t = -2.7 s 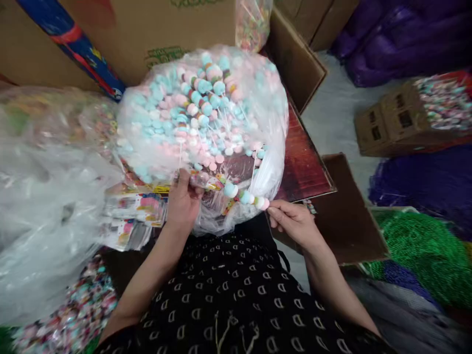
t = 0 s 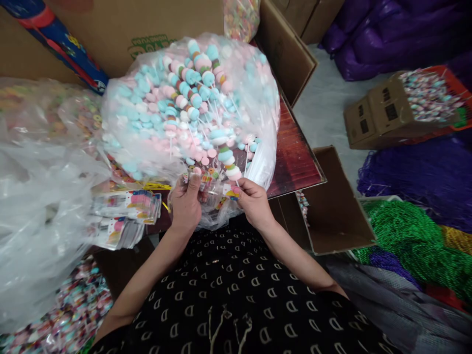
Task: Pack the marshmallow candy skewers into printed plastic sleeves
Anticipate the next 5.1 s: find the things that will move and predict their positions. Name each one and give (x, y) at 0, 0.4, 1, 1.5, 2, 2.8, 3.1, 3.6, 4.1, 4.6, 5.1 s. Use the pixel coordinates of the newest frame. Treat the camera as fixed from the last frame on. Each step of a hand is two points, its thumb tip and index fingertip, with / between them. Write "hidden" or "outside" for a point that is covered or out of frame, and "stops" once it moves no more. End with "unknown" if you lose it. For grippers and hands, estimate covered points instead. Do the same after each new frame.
marshmallow skewer with green layers: (226, 155) (221, 157) (235, 155) (256, 178) (251, 188) (249, 190) (246, 191) (234, 191) (224, 185) (211, 179) (202, 173)
printed clear plastic sleeve: (212, 186) (216, 188) (214, 186) (201, 176) (206, 177) (205, 177) (207, 180) (206, 180) (197, 172) (179, 158) (189, 162)
right hand: (227, 188)/(228, 188) (225, 192)/(224, 188) (226, 185)/(227, 191) (267, 199)/(257, 203) (273, 203)/(273, 212) (270, 197)/(266, 201) (267, 197)/(263, 199) (259, 199)/(254, 200) (248, 196)/(245, 198) (232, 198)/(227, 195) (226, 194)/(219, 197)

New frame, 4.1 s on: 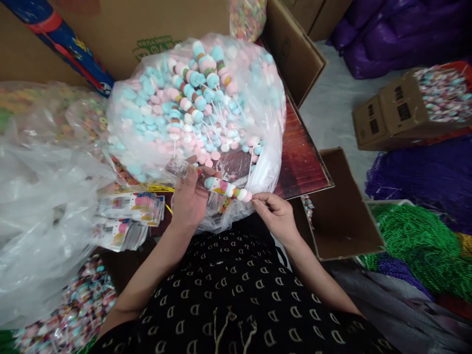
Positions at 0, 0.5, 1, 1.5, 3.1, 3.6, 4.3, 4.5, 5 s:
marshmallow skewer with green layers: (228, 189) (214, 183) (205, 178) (203, 175) (207, 167) (204, 167) (242, 170) (243, 172) (214, 169)
printed clear plastic sleeve: (200, 177) (183, 163) (192, 167) (199, 171) (207, 167) (202, 165) (242, 170) (243, 172) (215, 167)
left hand: (193, 163)/(199, 162) (195, 155)/(203, 165) (213, 165)/(213, 170) (221, 172)/(223, 184) (215, 178)/(227, 178) (229, 179)/(228, 195) (237, 194)/(233, 196) (232, 192)/(231, 190) (210, 193)/(208, 188)
right hand: (252, 201)/(248, 203) (236, 202)/(231, 199) (229, 198)/(222, 201) (226, 199)/(221, 201) (228, 197)/(219, 182) (225, 196)/(217, 198) (225, 185)/(227, 177) (223, 181)/(229, 177) (191, 185)/(204, 177)

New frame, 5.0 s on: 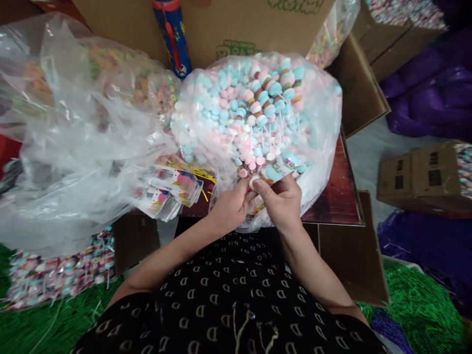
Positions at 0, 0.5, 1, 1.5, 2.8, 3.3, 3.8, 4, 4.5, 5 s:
marshmallow skewer with green layers: (274, 171) (160, 149) (159, 149) (176, 149) (220, 155) (231, 164) (243, 168) (234, 158) (236, 156) (230, 191)
printed clear plastic sleeve: (276, 170) (159, 144) (158, 145) (175, 146) (221, 152) (233, 161) (244, 165) (235, 155) (237, 153) (229, 193)
gold twist tie: hidden hidden (210, 172) (215, 169) (222, 179) (226, 184) (232, 191) (228, 181) (231, 182) (244, 180)
left hand: (261, 192)/(257, 187) (174, 167)/(177, 179) (173, 164)/(178, 175) (189, 166)/(190, 178) (219, 169)/(216, 186) (225, 178)/(222, 197) (234, 185)/(227, 205) (227, 170)/(224, 194) (228, 175)/(225, 193) (196, 173)/(232, 205)
right hand: (254, 178)/(259, 175) (207, 177)/(206, 178) (216, 172)/(214, 173) (220, 176)/(219, 176) (228, 181)/(223, 183) (224, 183)/(228, 187) (230, 188)/(233, 191) (230, 180)/(231, 186) (236, 182)/(231, 187) (247, 177)/(248, 182)

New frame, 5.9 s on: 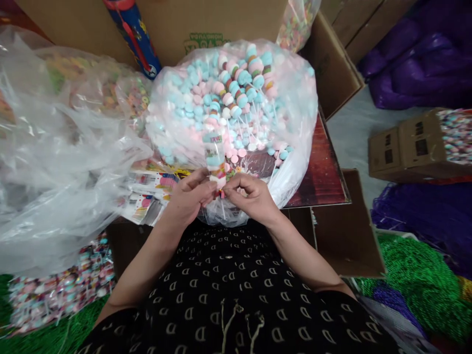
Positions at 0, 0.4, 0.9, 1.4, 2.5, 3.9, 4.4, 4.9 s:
marshmallow skewer with green layers: (216, 167) (251, 189) (342, 223) hidden hidden hidden hidden hidden
printed clear plastic sleeve: (215, 163) (248, 187) (342, 222) hidden hidden hidden hidden hidden
gold twist tie: (223, 192) (269, 202) hidden hidden hidden hidden hidden hidden
printed clear plastic sleeve: hidden hidden (159, 183) (162, 185) (218, 192) (221, 185) (224, 185) (213, 177)
left hand: (220, 182)/(217, 181) (248, 204)/(254, 197) (164, 184)/(166, 188) (160, 177)/(160, 175) (215, 198)/(218, 177) (213, 186)/(207, 199) (216, 184)/(212, 194) (206, 176)/(206, 186)
right hand: (223, 191)/(225, 196) (270, 193)/(270, 201) (342, 237)/(342, 244) (340, 226)/(351, 223) (227, 189)/(220, 176) (226, 187)/(227, 177) (230, 172)/(237, 186) (220, 172)/(220, 170)

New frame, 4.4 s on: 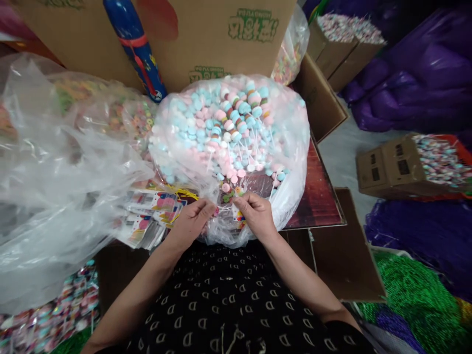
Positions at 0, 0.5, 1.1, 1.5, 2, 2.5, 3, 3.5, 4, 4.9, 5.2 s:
printed clear plastic sleeve: (225, 207) (215, 200) (192, 188) (185, 189) (183, 185) (188, 190) (206, 197) (227, 209) (230, 204) (231, 214) (231, 213)
marshmallow skewer with brown layers: (216, 135) (216, 135) (216, 135) (214, 136) (214, 141) (230, 193) (251, 189) (235, 182) (248, 169) (224, 190) (224, 190)
left hand: (217, 207)/(213, 216) (208, 199)/(207, 208) (186, 186)/(182, 195) (178, 180)/(178, 200) (171, 181)/(172, 198) (178, 179)/(176, 203) (196, 189)/(191, 203) (216, 204)/(212, 213) (213, 201)/(211, 208) (223, 208)/(226, 211) (222, 208)/(224, 211)
right hand: (232, 196)/(238, 209) (222, 196)/(222, 193) (206, 163)/(214, 179) (209, 156)/(215, 167) (221, 162)/(220, 169) (259, 206)/(252, 204) (273, 208)/(268, 207) (254, 209)/(247, 211) (261, 201)/(256, 204) (247, 213)/(241, 217) (245, 214)/(239, 218)

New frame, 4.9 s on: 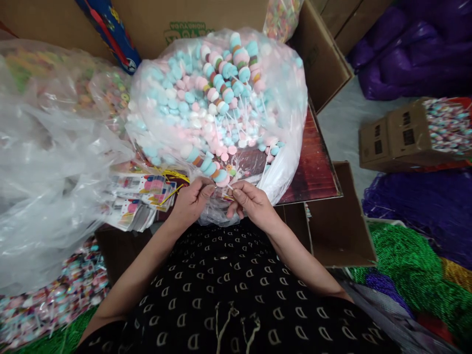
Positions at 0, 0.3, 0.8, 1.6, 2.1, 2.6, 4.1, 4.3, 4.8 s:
printed clear plastic sleeve: (220, 192) (219, 191) (203, 179) (214, 182) (216, 184) (198, 158) (194, 152) (183, 156) (189, 153)
marshmallow skewer with brown layers: (206, 165) (207, 165) (252, 163) (244, 188) (238, 190) (227, 172) (209, 167) (204, 168) (206, 169)
left hand: (212, 187)/(215, 190) (211, 187)/(213, 190) (198, 172)/(188, 186) (201, 175)/(200, 181) (204, 180)/(209, 179) (135, 156)/(192, 127) (218, 152)/(222, 159) (195, 145)/(203, 139) (199, 146)/(211, 154)
right hand: (233, 188)/(230, 194) (232, 189)/(229, 195) (269, 188)/(262, 192) (274, 198)/(269, 199) (264, 199)/(260, 199) (252, 191)/(245, 195) (232, 193)/(223, 191) (231, 193)/(222, 190) (232, 193)/(224, 197)

